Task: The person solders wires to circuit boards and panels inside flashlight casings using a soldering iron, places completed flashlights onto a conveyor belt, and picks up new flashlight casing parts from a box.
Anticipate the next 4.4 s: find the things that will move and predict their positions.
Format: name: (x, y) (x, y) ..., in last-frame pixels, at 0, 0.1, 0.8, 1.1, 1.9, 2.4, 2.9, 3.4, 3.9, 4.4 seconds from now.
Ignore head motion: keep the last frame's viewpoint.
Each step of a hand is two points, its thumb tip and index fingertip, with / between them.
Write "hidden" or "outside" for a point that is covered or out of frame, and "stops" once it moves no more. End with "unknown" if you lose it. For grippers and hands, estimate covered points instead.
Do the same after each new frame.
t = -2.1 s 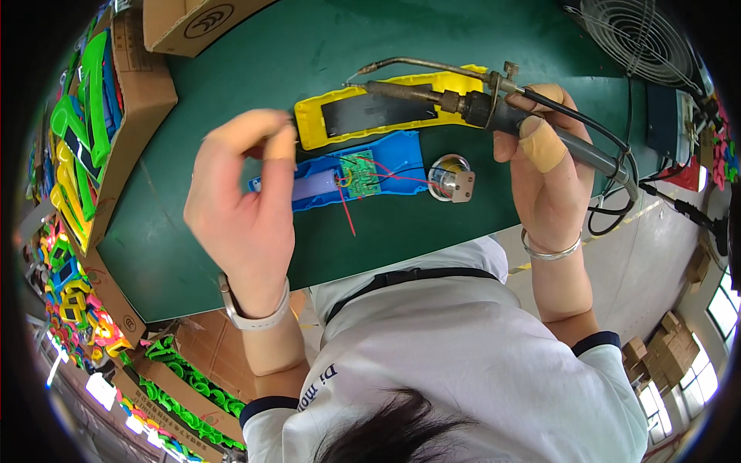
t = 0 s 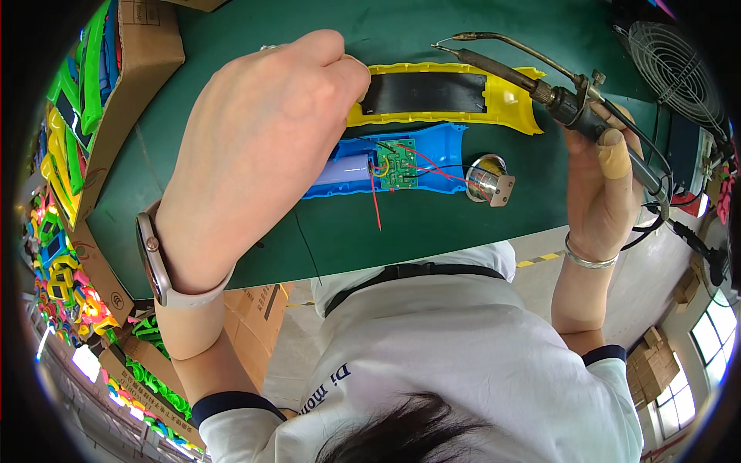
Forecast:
soldering iron: (567, 108) (562, 112) (527, 114) (498, 119) (510, 120) (584, 116) (597, 103) (604, 97) (550, 48) (568, 112)
yellow casing half with solar panel: (438, 95) (438, 95) (438, 95) (438, 95) (438, 95) (438, 95) (438, 95) (438, 95) (415, 81) (385, 79)
blue casing half with battery and circuit board: (380, 163) (380, 163) (380, 163) (380, 163) (380, 163) (380, 163) (380, 163) (380, 163) (419, 151) (378, 147)
left hand: (318, 99)/(331, 89) (318, 99)/(334, 89) (320, 92)/(337, 77) (332, 98)/(340, 89) (340, 91)/(344, 85) (341, 92)/(341, 84) (340, 92)/(341, 84) (330, 114)/(342, 89) (404, 123)/(410, 109) (372, 91)/(367, 88)
right hand: (612, 136)/(586, 96) (609, 141)/(586, 98) (573, 133)/(554, 95) (534, 138)/(528, 97) (543, 133)/(536, 95) (630, 144)/(612, 110) (647, 142)/(623, 103) (650, 137)/(623, 94) (606, 89)/(566, 52) (614, 139)/(598, 95)

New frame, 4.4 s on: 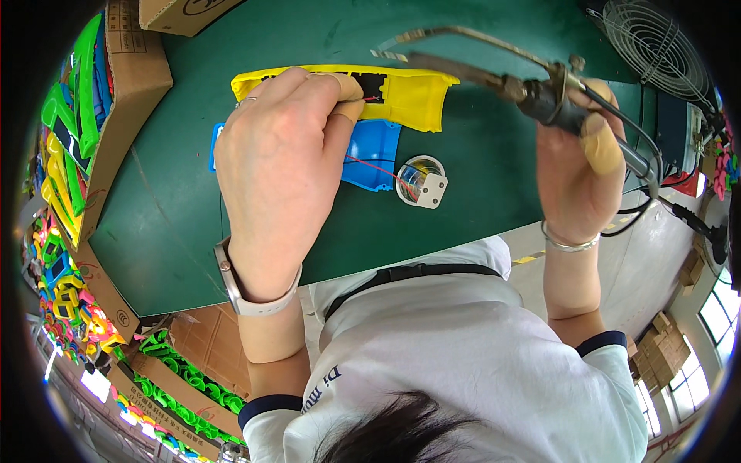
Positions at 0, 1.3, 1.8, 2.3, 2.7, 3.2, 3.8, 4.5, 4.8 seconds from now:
soldering iron: (542, 101) (495, 124) (502, 124) (558, 107) (569, 118) (531, 153) (512, 177) (477, 179) (478, 178)
blue casing half with battery and circuit board: (357, 154) (357, 154) (357, 154) (357, 154) (357, 154) (344, 142) (350, 135) stops
left hand: (349, 101)/(344, 98) (337, 100)/(334, 93) (342, 99)/(339, 92) (343, 97)/(341, 90) (305, 137)/(289, 103) (306, 186)/(297, 170) (338, 168)/(333, 164) (332, 171)/(329, 157) (331, 171)/(328, 158)
right hand: (591, 122)/(571, 80) (516, 143)/(520, 111) (531, 145)/(535, 109) (603, 138)/(581, 102) (610, 144)/(591, 107) (568, 174)/(555, 131) (541, 206)/(546, 161) (497, 202)/(509, 166) (500, 196)/(509, 162)

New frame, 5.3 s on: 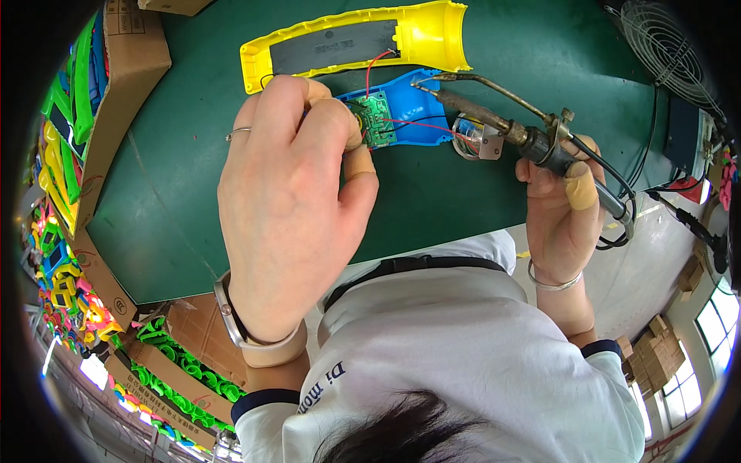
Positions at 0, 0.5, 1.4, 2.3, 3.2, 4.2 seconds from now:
soldering iron: (536, 144) (548, 133) (533, 142) (501, 142) (609, 105) (597, 102)
blue casing half with battery and circuit board: (361, 117) (363, 118) (354, 120) (354, 117) (346, 126) hidden
left hand: (335, 156)/(334, 140) (331, 139)/(322, 115) (326, 167)/(350, 136) (320, 158)/(350, 135) (305, 58)/(308, 12) unknown
right hand: (579, 170)/(560, 138) (597, 167)/(573, 134) (575, 157)/(557, 123) (538, 149)/(525, 121) (641, 140)/(619, 107) (621, 132)/(606, 116)

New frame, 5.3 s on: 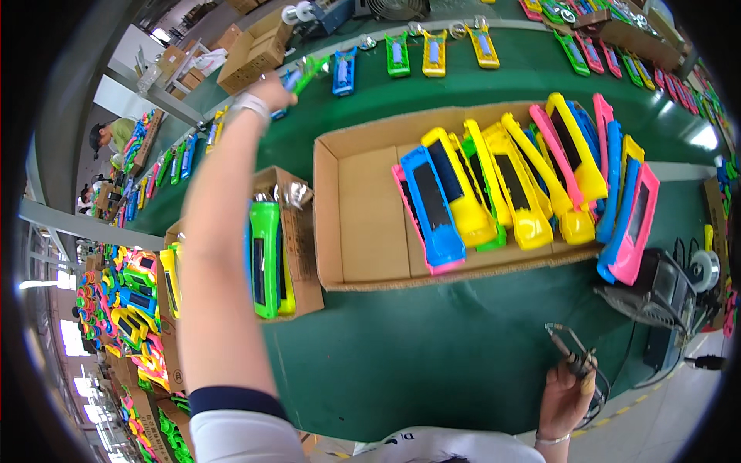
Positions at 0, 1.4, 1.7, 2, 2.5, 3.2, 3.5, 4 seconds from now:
soldering iron: (577, 363) (593, 383) (597, 389) (591, 389) (592, 389) (574, 390) (543, 372) (527, 400)
green casing half with battery and circuit board: (304, 78) (434, 403) stops
green casing half with solar panel: (483, 191) (483, 191) (440, 226) (387, 312) stops
bunch of yellow casing halves: (504, 183) (486, 164) (467, 167) (425, 241) (447, 299) (443, 334) stops
yellow casing half with solar panel: hidden hidden hidden hidden (445, 308) (440, 361) stops
left hand: (294, 102)/(274, 87) (440, 159)/(466, 150) (380, 168)/(409, 151) (365, 238)/(383, 222) (422, 318)/(431, 306) (450, 410)/(456, 404) (441, 386)/(444, 382) (424, 376)/(426, 371)
right hand: (594, 378)/(587, 359) (604, 402)/(601, 387) (608, 405)/(603, 391) (607, 408)/(599, 392) (605, 408)/(597, 389) (595, 408)/(581, 392) (566, 392)/(555, 368) (541, 411)/(544, 388)

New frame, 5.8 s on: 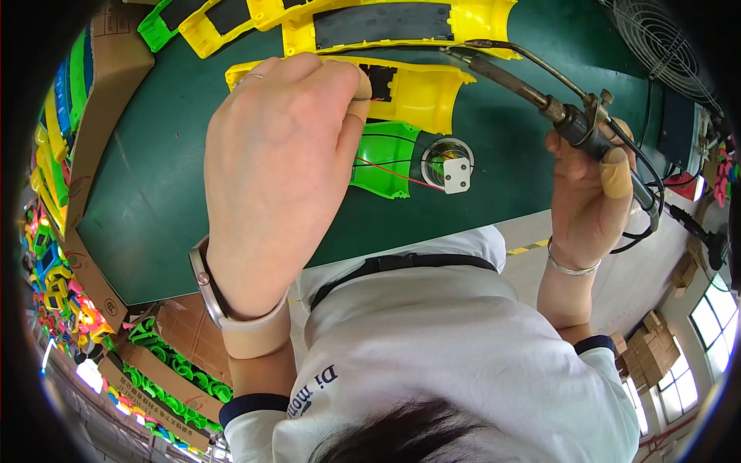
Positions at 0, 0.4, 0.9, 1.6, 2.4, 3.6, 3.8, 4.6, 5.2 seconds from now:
soldering iron: (573, 125) (591, 118) (535, 109) (436, 99) (407, 105) (532, 109) (545, 125) (498, 196) (469, 191)
green casing half with battery and circuit board: (366, 159) (366, 159) (366, 159) (366, 159) (366, 159) (366, 159) (366, 159) (345, 146) (347, 146)
left hand: (342, 107)/(343, 92) (355, 149)/(357, 127) (258, 137)/(228, 114) (261, 100)/(267, 89) (260, 96)/(263, 92) (256, 117)/(256, 98) (274, 190)/(295, 177) (315, 184)/(312, 170) (310, 181)/(309, 171)
right hand: (612, 151)/(594, 118) (633, 163)/(607, 111) (579, 145)/(559, 95) (476, 121)/(479, 73) (436, 125)/(436, 86) (575, 146)/(561, 106) (586, 156)/(569, 119) (525, 225)/(533, 175) (492, 217)/(507, 175)

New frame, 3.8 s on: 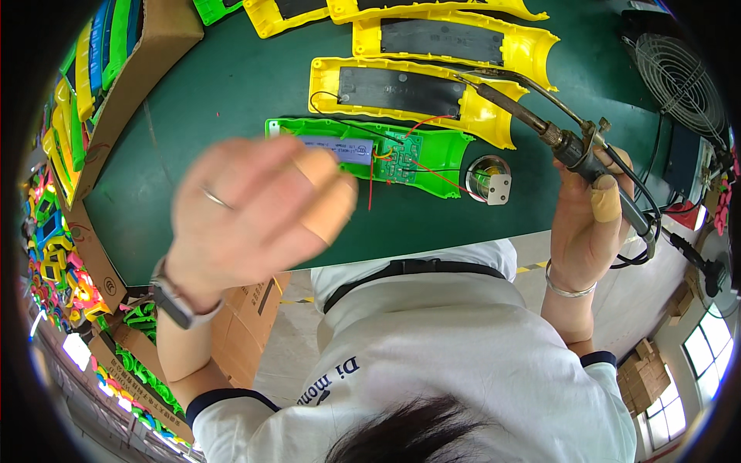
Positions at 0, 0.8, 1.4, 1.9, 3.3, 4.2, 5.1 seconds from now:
soldering iron: (571, 150) (524, 210) (498, 204) (520, 196) (531, 198) (508, 189) (619, 171)
green casing half with battery and circuit board: (374, 154) (389, 152) (390, 152) (390, 153) (377, 148) (376, 148) (378, 160)
yellow casing half with solar panel: (412, 93) (412, 93) (412, 93) (412, 93) (412, 93) (412, 93) (426, 107)
left hand: (321, 182)/(349, 171) (356, 182)/(359, 168) (352, 179)/(357, 168) (351, 177)/(356, 168) (346, 181)/(373, 165) (347, 175)/(371, 159) (353, 102)/(375, 65)
right hand: (604, 181)/(591, 147) (547, 238)/(555, 194) (518, 229)/(531, 193) (546, 222)/(546, 185) (563, 214)/(556, 168) (537, 202)/(539, 168) (650, 205)/(633, 167)

